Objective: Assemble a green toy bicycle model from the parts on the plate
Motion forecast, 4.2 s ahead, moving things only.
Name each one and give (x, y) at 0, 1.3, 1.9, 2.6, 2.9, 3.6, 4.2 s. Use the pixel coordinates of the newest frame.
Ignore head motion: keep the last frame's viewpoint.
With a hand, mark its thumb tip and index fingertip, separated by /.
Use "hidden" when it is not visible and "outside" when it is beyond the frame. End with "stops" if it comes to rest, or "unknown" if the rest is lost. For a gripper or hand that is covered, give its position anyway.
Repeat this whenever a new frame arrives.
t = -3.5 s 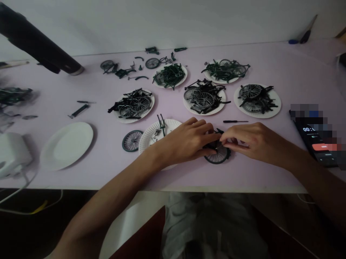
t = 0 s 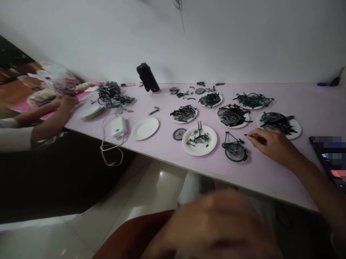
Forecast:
left hand: (243, 237)/(247, 227) (218, 137)/(223, 135) (259, 132)/(260, 132) (242, 143)/(243, 146) (244, 139)/(246, 140) (241, 138)/(244, 142) (244, 154)/(241, 156)
right hand: (251, 138)/(250, 138) (242, 146)/(238, 140) (252, 133)/(253, 140) (251, 137)/(249, 140) (247, 143)/(248, 147) (251, 142)/(253, 148) (249, 140)/(251, 144)

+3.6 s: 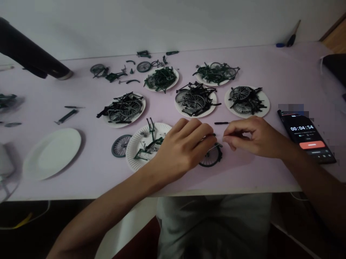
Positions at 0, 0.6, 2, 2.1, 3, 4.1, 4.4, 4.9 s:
green toy bicycle frame with rear wheel: (209, 151) (209, 151) (204, 145) (204, 145) (204, 146) (204, 146) (203, 143) (205, 139)
left hand: (209, 141)/(214, 144) (217, 160)/(214, 162) (210, 167)/(212, 164) (210, 168)/(213, 165) (210, 175)/(212, 168) (210, 183)/(214, 170) (204, 169)/(208, 165) (199, 161)/(211, 152)
right hand: (224, 139)/(227, 146) (220, 134)/(223, 137) (211, 149)/(211, 138) (211, 149)/(211, 137) (212, 149)/(213, 139) (210, 149)/(214, 140) (212, 155)/(214, 140) (210, 152)/(216, 141)

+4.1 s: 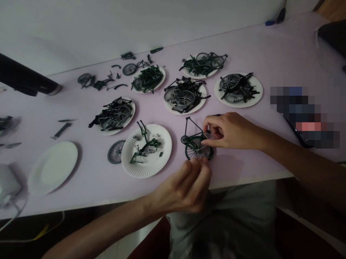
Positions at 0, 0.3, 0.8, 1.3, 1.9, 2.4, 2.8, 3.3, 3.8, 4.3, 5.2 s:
green toy bicycle frame with rear wheel: (196, 142) (196, 138) (195, 134) (194, 136) (195, 135) (196, 138) (195, 139) (195, 137) (185, 126) (145, 121) (185, 120)
left hand: (205, 177)/(208, 164) (198, 164)/(202, 160) (190, 157)/(202, 147) (192, 151)/(199, 148) (201, 157)/(201, 157) (198, 146)/(200, 142) (196, 147)/(201, 144) (193, 137)/(193, 136) (179, 123)/(175, 118) (143, 103)/(137, 105) (177, 124)/(182, 123)
right hand: (203, 144)/(207, 134) (206, 150)/(207, 134) (204, 146)/(209, 135) (205, 147)/(210, 137) (203, 148)/(207, 135) (204, 149)/(206, 136) (203, 149)/(209, 137) (204, 124)/(204, 126) (212, 103)/(207, 111) (192, 107)/(200, 123) (184, 123)/(182, 117)

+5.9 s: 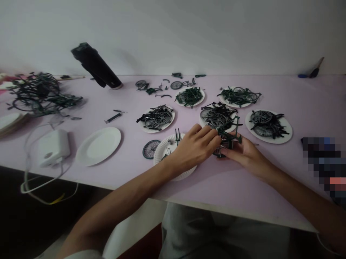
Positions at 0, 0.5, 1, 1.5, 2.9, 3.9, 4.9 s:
left hand: (217, 141)/(214, 144) (220, 144)/(211, 150) (191, 116)/(176, 130) (185, 141)/(185, 142) (195, 119)/(199, 120) (223, 152)/(221, 150) (221, 150)/(220, 149)
right hand: (220, 149)/(222, 137) (219, 151)/(221, 143) (221, 148)/(223, 139) (219, 151)/(221, 141) (219, 150)/(223, 145) (221, 151)/(222, 139) (222, 150)/(222, 140)

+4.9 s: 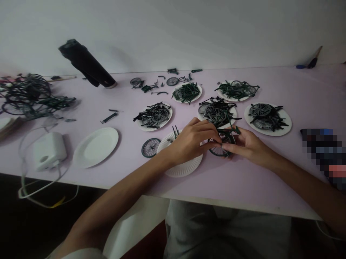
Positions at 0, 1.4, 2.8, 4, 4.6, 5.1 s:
left hand: (221, 144)/(220, 143) (222, 147)/(223, 146) (220, 147)/(219, 146) (224, 151)/(222, 149) (221, 147)/(220, 146) (222, 146)/(220, 146)
right hand: (222, 145)/(221, 134) (222, 143)/(221, 133) (223, 144)/(219, 131) (223, 145)/(218, 128) (223, 145)/(217, 129) (223, 146)/(220, 135)

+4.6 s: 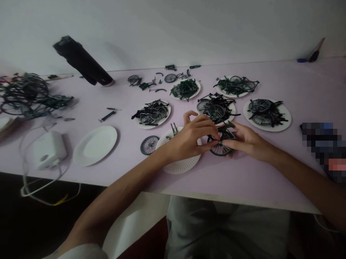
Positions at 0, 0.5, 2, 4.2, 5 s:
green toy bicycle frame with rear wheel: (222, 140) (222, 140) (223, 140) (232, 130) (227, 135)
left hand: (220, 143)/(218, 143) (220, 143)/(218, 142) (222, 143)/(221, 143) (245, 155)/(248, 149) (227, 140)/(226, 141)
right hand: (222, 142)/(216, 126) (221, 143)/(218, 131) (222, 142)/(217, 127) (226, 136)/(223, 128) (224, 138)/(221, 128)

